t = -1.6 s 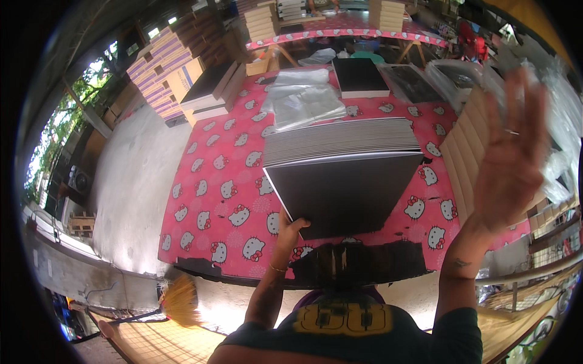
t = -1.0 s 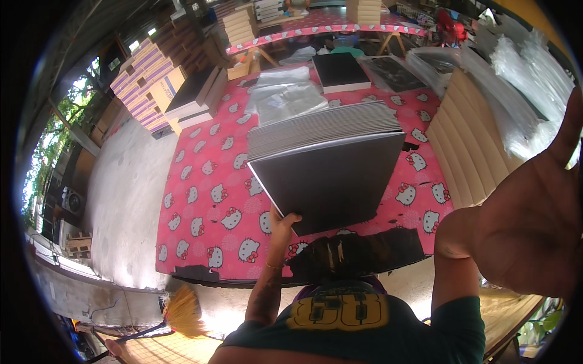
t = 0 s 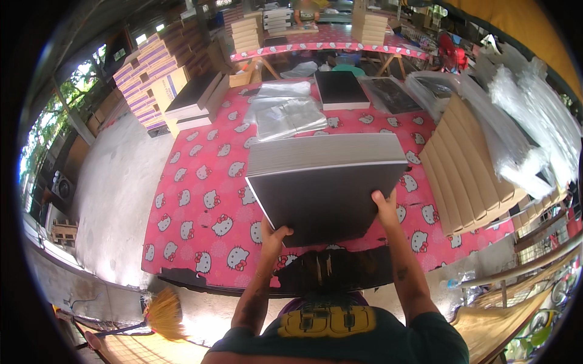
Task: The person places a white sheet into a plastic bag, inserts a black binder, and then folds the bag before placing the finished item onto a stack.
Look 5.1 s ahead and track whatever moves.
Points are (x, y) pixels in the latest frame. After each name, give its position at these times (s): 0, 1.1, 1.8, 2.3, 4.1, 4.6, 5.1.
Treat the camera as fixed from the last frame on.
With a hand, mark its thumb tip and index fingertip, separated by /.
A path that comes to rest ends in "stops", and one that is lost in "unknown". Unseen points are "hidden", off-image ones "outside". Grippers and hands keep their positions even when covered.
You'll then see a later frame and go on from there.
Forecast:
stack of black boards: (325, 187) (345, 166) (340, 160) (291, 178) (292, 240) (286, 241) (286, 241)
large bundle of clear plastic bags: (289, 118) (289, 118) (289, 118) (289, 118) (289, 118) (285, 136) (254, 158)
small bundle of clear plastic bags: hidden hidden hidden hidden hidden (298, 125) (267, 143)
left hand: (288, 229)/(283, 212) (313, 211)/(274, 199) (313, 211)/(275, 202) (267, 230)/(254, 222) (266, 148)/(262, 139) (280, 137)/(280, 134) (222, 144)/(225, 145)
right hand: (372, 192)/(378, 175) (369, 194)/(350, 180) (362, 189)/(345, 176) (350, 201)/(357, 183) (332, 246)/(338, 250) (316, 180)/(322, 170) (269, 156)/(284, 150)

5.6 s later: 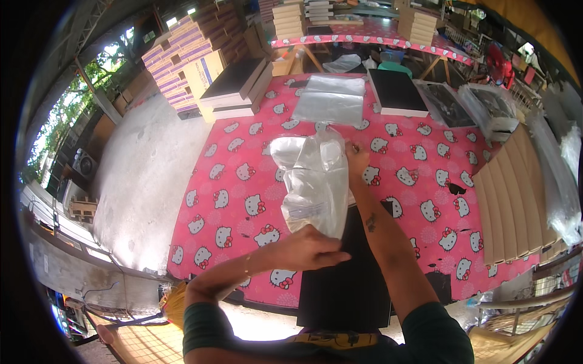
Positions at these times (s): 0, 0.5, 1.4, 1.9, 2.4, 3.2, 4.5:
large bundle of clear plastic bags: (312, 185) (327, 182) (269, 232) (234, 241) (246, 229) (247, 234) (247, 234)
small bundle of clear plastic bags: (301, 152) (346, 161) (355, 137) stops
left hand: (329, 248)/(331, 240) (325, 212)/(331, 206) (211, 208)/(220, 205) (181, 218)/(185, 215) (92, 229)/(98, 228) (199, 283)/(187, 272) (205, 295)/(207, 292)
right hand: (346, 139)/(349, 143) (348, 159)/(352, 159) (311, 202)/(295, 209) (276, 218)/(261, 229) (275, 219)/(284, 212) (188, 276)/(188, 273) (170, 265)/(167, 258)

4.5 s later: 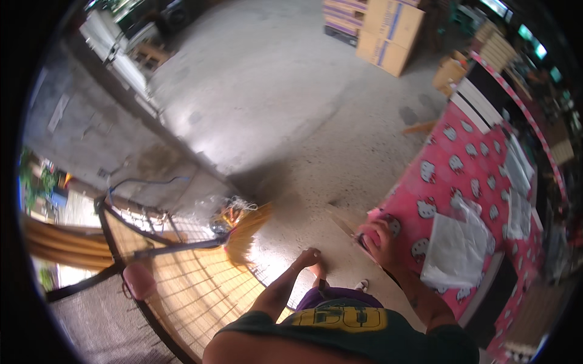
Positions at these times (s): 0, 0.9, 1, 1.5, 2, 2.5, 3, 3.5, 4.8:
large bundle of clear plastic bags: (457, 248) (459, 249) (460, 250) (462, 254) (467, 235) (464, 239) (462, 250) stops
clear plastic bag: hidden hidden hidden hidden hidden hidden hidden (463, 261) (489, 313)
left hand: (321, 257)/(320, 251) (449, 278)/(461, 268) (450, 274)/(456, 267) (454, 272)/(457, 268) (488, 183)/(485, 180) (458, 249)/(466, 239) (468, 216)/(472, 212) (450, 283)/(458, 283) (466, 273)/(464, 273)
right hand: (367, 238)/(369, 228) (469, 278)/(479, 271) (465, 283)/(475, 277) (447, 289)/(459, 284) (448, 290)/(453, 286) (457, 283)/(468, 278) (433, 288)/(449, 277) (463, 279)/(468, 274) (505, 333)/(506, 327)

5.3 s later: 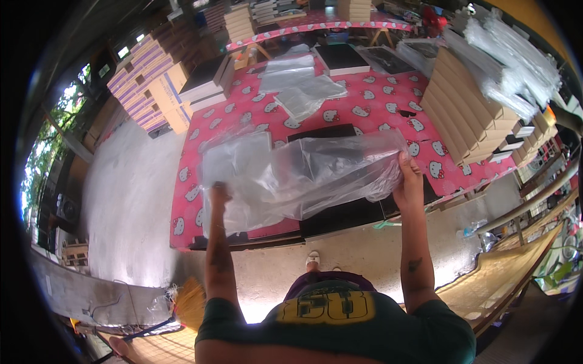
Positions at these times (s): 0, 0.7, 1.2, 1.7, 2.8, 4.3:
stack of black boards: (335, 180) (335, 180) (335, 180) (339, 179) (308, 177) (308, 177)
clear plastic bag: (319, 175) (343, 190) (333, 205) (384, 218) (337, 205) (316, 218)
left hand: (224, 186)/(222, 182) (326, 179)/(327, 177) (291, 214)/(299, 204) (312, 229)/(312, 230) (290, 203)/(301, 194) (276, 199)/(283, 205)
right hand: (404, 155)/(397, 152) (354, 181)/(353, 175) (384, 193)/(376, 185) (387, 218)/(385, 223) (383, 199)/(378, 192) (369, 226)/(359, 224)

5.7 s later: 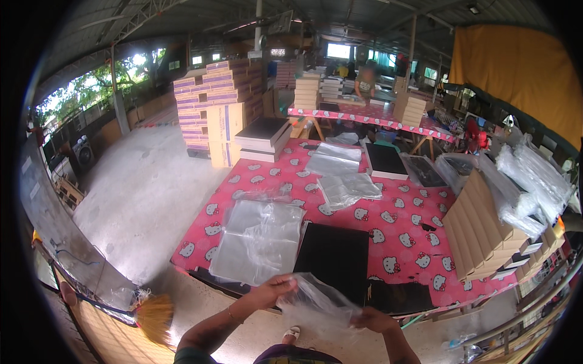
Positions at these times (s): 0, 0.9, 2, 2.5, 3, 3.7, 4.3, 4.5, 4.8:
clear plastic bag: (321, 305) (336, 309) (322, 325) (345, 272) (359, 229) (369, 204) (409, 251) (417, 259) (413, 260)
black-and-white board sheet: hidden (327, 264) (331, 273) (343, 269) (358, 228) (371, 204) (411, 250) (417, 259) (413, 260)
clear plastic bag: hidden hidden hidden hidden hidden hidden (261, 246) (265, 244) (279, 251)
left hand: (292, 287)/(300, 289) (278, 299)/(286, 298) (280, 312)/(284, 299) (268, 238)/(282, 222) (289, 252)/(296, 250) (343, 228)/(342, 224) (277, 265)/(279, 260) (261, 255)/(262, 251) (287, 235)/(282, 241)
right hand: (356, 319)/(351, 316) (382, 310)/(373, 305) (367, 330)/(371, 317) (418, 279)/(416, 260) (385, 276)/(382, 275) (411, 263)/(407, 258) (431, 276)/(434, 271) (433, 282)/(435, 282) (383, 274)/(376, 272)

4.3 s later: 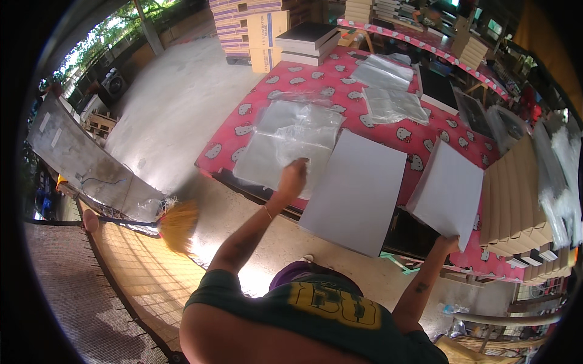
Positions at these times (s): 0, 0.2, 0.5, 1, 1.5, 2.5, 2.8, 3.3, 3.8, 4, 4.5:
clear plastic bag: (447, 193) (452, 206) stops
black-and-white board sheet: (449, 193) (452, 206) stops
clear plastic bag: (296, 146) (300, 144) (313, 152) (345, 162) (351, 216) (374, 239) (370, 243) (341, 252) (347, 253) (355, 254) (384, 252)
white board sheet: (357, 193) (357, 193) (357, 193) (357, 193) (357, 193) (357, 193) (357, 193) (357, 193) (382, 194) stops
left hand: (309, 169)/(312, 164) (295, 157)/(297, 152) (326, 136)/(319, 142) (341, 142)/(335, 140) (335, 210)/(344, 208) (323, 204)/(327, 216) (315, 226)/(315, 231) (300, 228)/(304, 225) (307, 236)/(311, 229) (316, 242)/(312, 239) (348, 255)/(345, 252)
right hand: (460, 231)/(465, 226) (460, 238)/(461, 239) (418, 207)/(411, 203) (385, 176)/(383, 168) (362, 230)/(361, 224) (417, 248)/(404, 248) (425, 249)/(406, 245) (383, 264)/(384, 254) (384, 267)/(387, 257) (396, 264)/(406, 252) (421, 247)/(427, 233)

